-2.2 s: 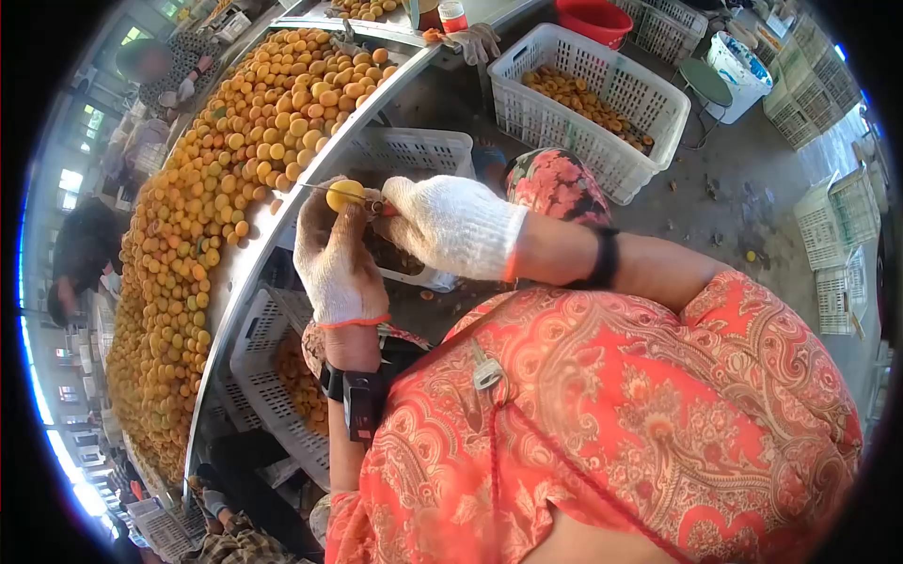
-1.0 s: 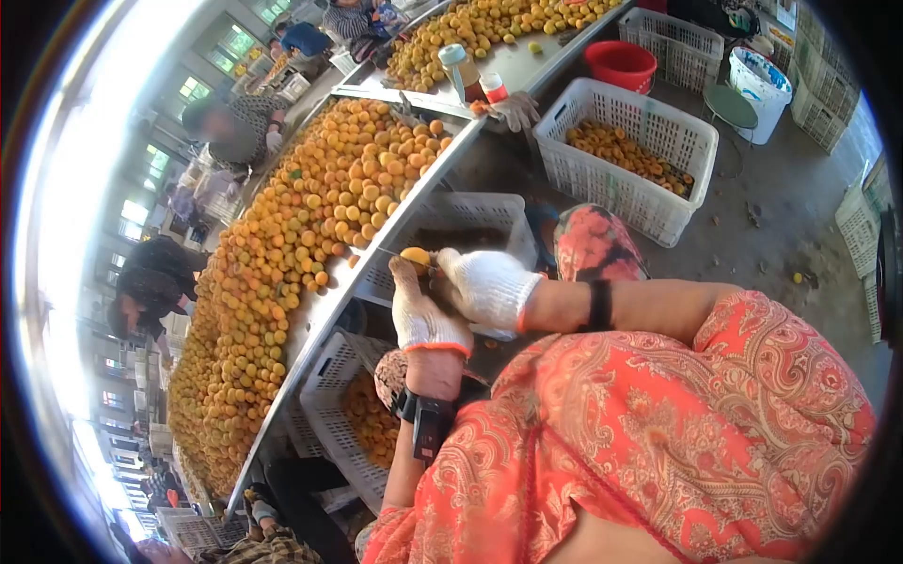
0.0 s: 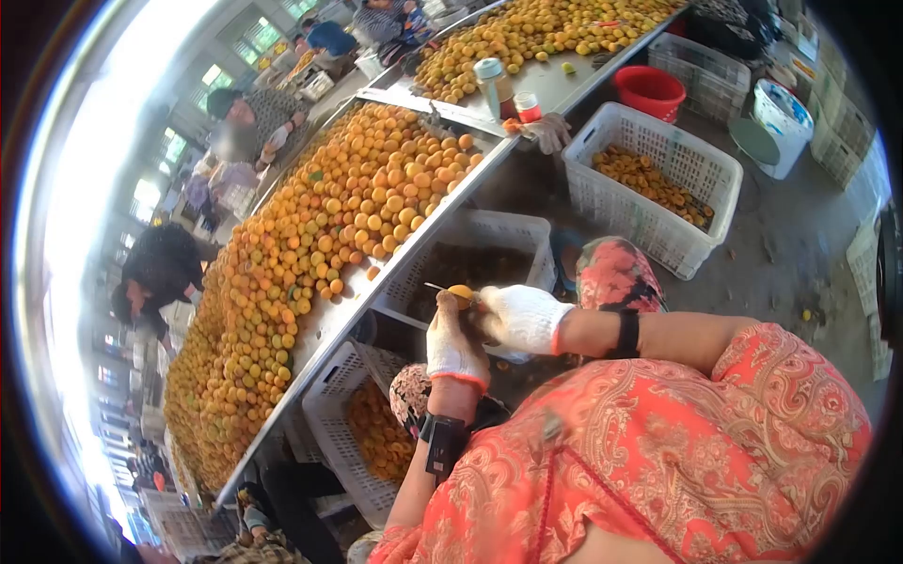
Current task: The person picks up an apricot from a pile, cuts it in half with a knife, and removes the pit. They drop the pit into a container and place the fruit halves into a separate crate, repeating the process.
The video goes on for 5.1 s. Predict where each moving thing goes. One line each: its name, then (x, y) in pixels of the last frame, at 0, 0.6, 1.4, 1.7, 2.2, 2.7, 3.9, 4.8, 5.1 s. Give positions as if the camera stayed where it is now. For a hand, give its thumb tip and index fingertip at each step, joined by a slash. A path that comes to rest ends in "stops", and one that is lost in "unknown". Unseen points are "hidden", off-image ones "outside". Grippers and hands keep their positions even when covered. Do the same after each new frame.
red-handled curved knife: (473, 300) (455, 295) (483, 259) (514, 226) (533, 271) (533, 314) (508, 220) (505, 241) (510, 210)
yellow apricot: (460, 296) (443, 300) (399, 334) (427, 331) (435, 324) (428, 324) (470, 331) (463, 317) (486, 321)
left hand: (440, 292)/(464, 293) (430, 296)/(450, 295) (394, 346)/(405, 317) (420, 342)/(434, 314) (438, 330)/(443, 307) (440, 321)/(432, 302) (451, 316)/(478, 327) (465, 318)/(465, 298) (466, 309)/(484, 304)
right hand: (477, 320)/(485, 310) (471, 317)/(475, 309) (460, 285)/(457, 273) (471, 235)/(470, 234) (445, 308)/(467, 301) (443, 329)/(459, 332) (457, 220)/(496, 271) (470, 209)/(473, 240) (466, 209)/(488, 259)

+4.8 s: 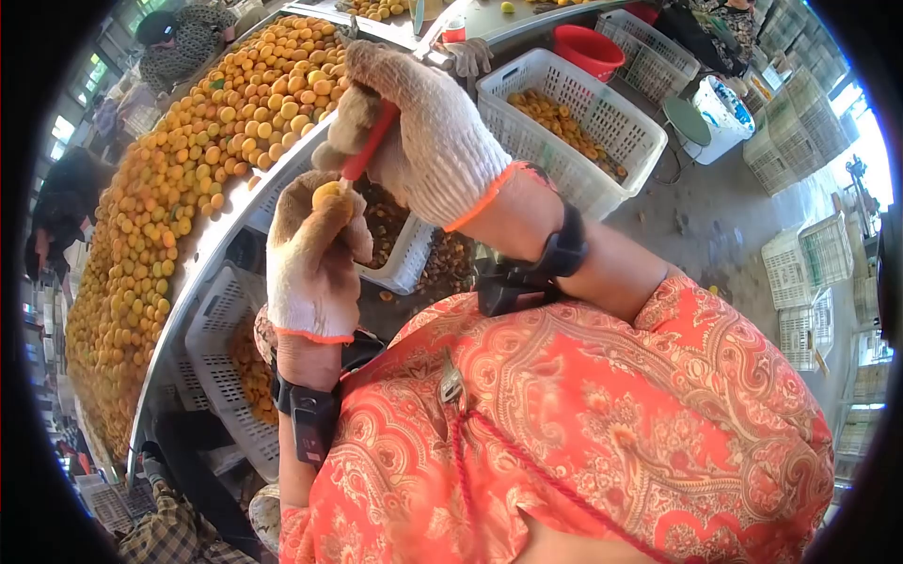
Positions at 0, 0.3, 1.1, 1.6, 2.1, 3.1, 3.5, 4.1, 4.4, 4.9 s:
red-handled curved knife: (394, 93) (406, 56) (379, 100) (354, 157) (420, 74) (394, 66) (415, 63) (399, 85) (401, 74) (385, 85)
yellow apricot: (332, 199) (360, 209) (374, 222) (379, 226) (385, 231) (370, 210) (364, 202) (353, 208) (351, 210) (359, 221)
left hand: (333, 197)/(337, 179) (337, 191)/(361, 190) (365, 200)/(371, 228) (349, 211)/(374, 233) (368, 202)/(385, 240) (366, 197)/(375, 224) (366, 204)/(378, 200) (375, 190)/(381, 187) (386, 218)/(373, 194) (396, 225)/(378, 185)
right hand: (358, 52)/(353, 87) (353, 49)/(367, 111) (314, 121)/(335, 150) (285, 198)/(308, 199) (370, 88)/(405, 132) (329, 78)/(337, 119) (356, 71)/(359, 105) (333, 93)/(350, 134) (325, 73)/(343, 127) (312, 91)/(329, 139)

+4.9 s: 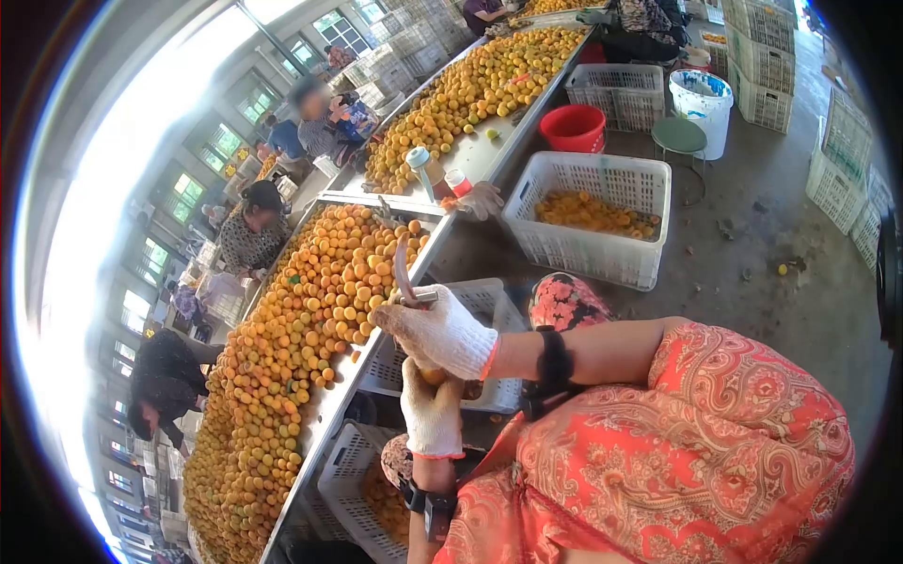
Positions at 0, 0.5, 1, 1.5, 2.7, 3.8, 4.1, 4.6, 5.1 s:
red-handled curved knife: (411, 298) (421, 278) (383, 302) (394, 346) (379, 373) (383, 366) (383, 348) (371, 331) (383, 321)
yellow apricot: (432, 374) (420, 379) (414, 394) (371, 390) (346, 380) (363, 358) (361, 367) hidden hidden
left hand: (455, 370)/(437, 349) (429, 373)/(430, 356) (402, 397)/(418, 372) (375, 398)/(375, 368) (343, 393)/(342, 361) (350, 367)/(365, 349) (347, 377)/(356, 359) (385, 363)/(391, 351) (375, 346)/(392, 327)
right hand: (373, 315)/(394, 337) (394, 295)/(410, 305) (390, 328)/(387, 335) (413, 363)/(416, 359) (395, 383)/(397, 383) (394, 384)/(399, 363) (387, 374)/(400, 360) (363, 353)/(387, 341) (377, 340)/(396, 338)

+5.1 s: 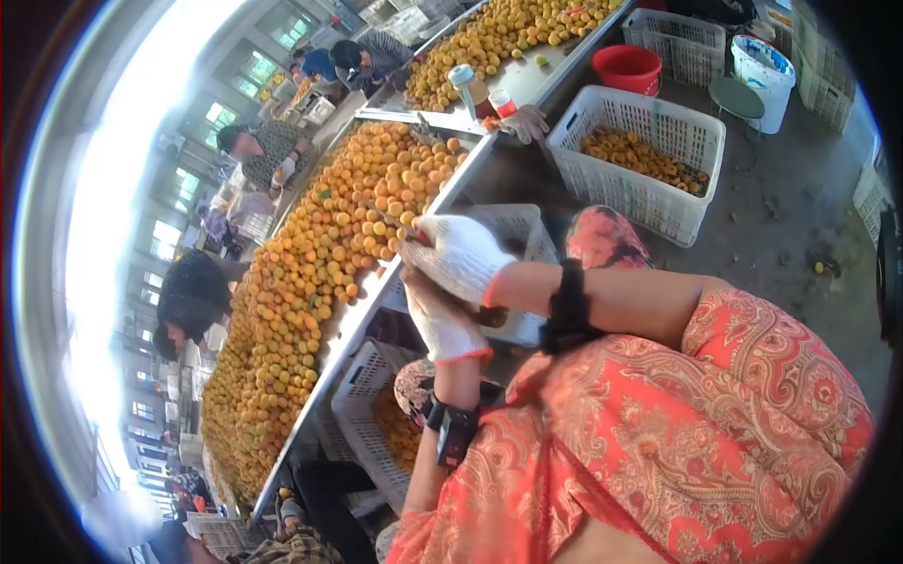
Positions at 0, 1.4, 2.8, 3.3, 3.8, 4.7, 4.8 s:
red-handled curved knife: (409, 233) (435, 240) (403, 264) stops
yellow apricot: hidden (449, 277) (387, 263) stops
left hand: (398, 258)/(419, 240) (444, 276)/(455, 264) (389, 270)/(378, 263) stops
right hand: (400, 253)/(421, 253) (427, 258)/(442, 249) (405, 273)/(412, 266) stops

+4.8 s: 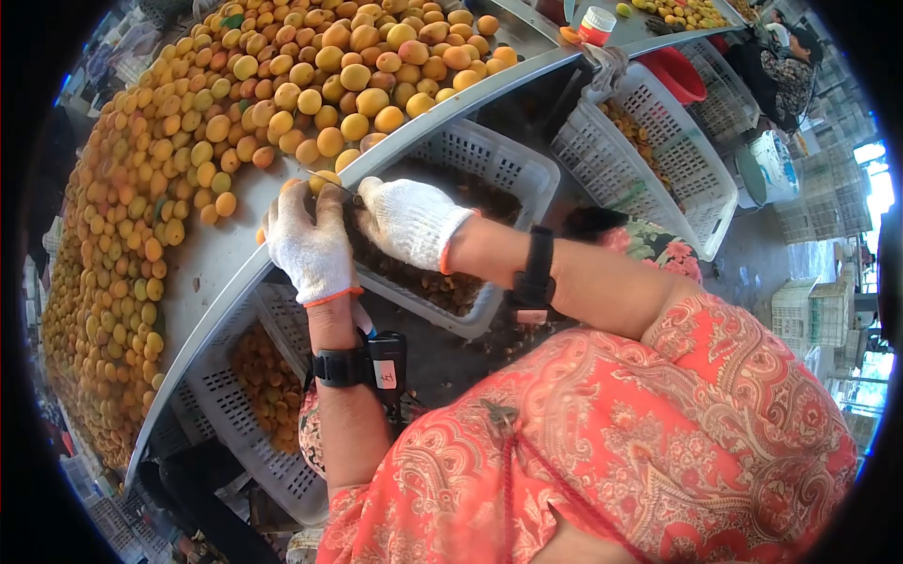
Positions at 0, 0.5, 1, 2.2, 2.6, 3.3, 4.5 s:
red-handled curved knife: (353, 195) (362, 201) (369, 208) (363, 204) (358, 200) (380, 189) (360, 180)
yellow apricot: (325, 185) (328, 187) (336, 190) (327, 187) (326, 185) (348, 171) (337, 169)
left hand: (328, 191)/(307, 185) (336, 197)/(310, 184) (346, 200)/(317, 186) (333, 199)/(309, 186) stops
right hand: (359, 216)/(374, 206) (370, 224)/(386, 215) (372, 233)/(386, 222) (367, 226)/(384, 214) (364, 220)/(382, 208) (382, 209)/(399, 196) (359, 203)/(376, 198)

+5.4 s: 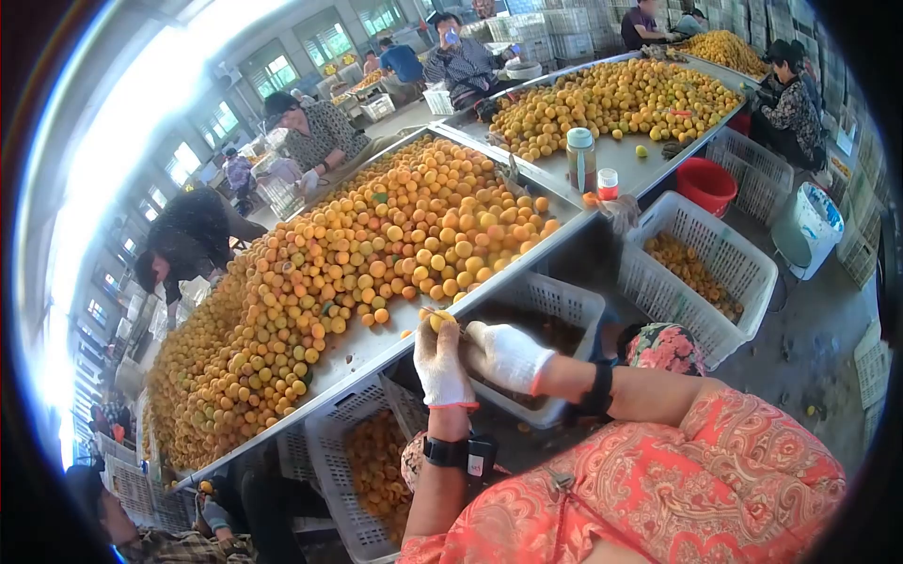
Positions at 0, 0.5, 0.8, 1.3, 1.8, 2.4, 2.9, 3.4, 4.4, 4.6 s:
red-handled curved knife: (460, 331) (523, 308) (554, 304) (571, 286) (555, 295) (532, 294) (538, 290) (553, 294) (502, 290) (485, 319)
yellow apricot: (440, 321) hidden hidden hidden hidden hidden hidden hidden (490, 337) (482, 357)
left hand: (443, 322)/(441, 310) (520, 355)/(517, 328) (563, 346)/(553, 325) (573, 328)/(557, 299) (560, 341)/(563, 340) (525, 296)/(546, 289) (553, 289)/(573, 286) (544, 305)/(562, 304) (479, 323)/(491, 339) (465, 334)/(487, 332)
right hand: (462, 348)/(470, 341) (508, 343)/(523, 331) (541, 326)/(543, 327) (559, 304)/(555, 314) (545, 305)/(550, 318) (528, 302)/(527, 299) (534, 298)/(539, 300) (549, 310)/(553, 306) (485, 302)/(495, 310) (470, 334)/(482, 331)

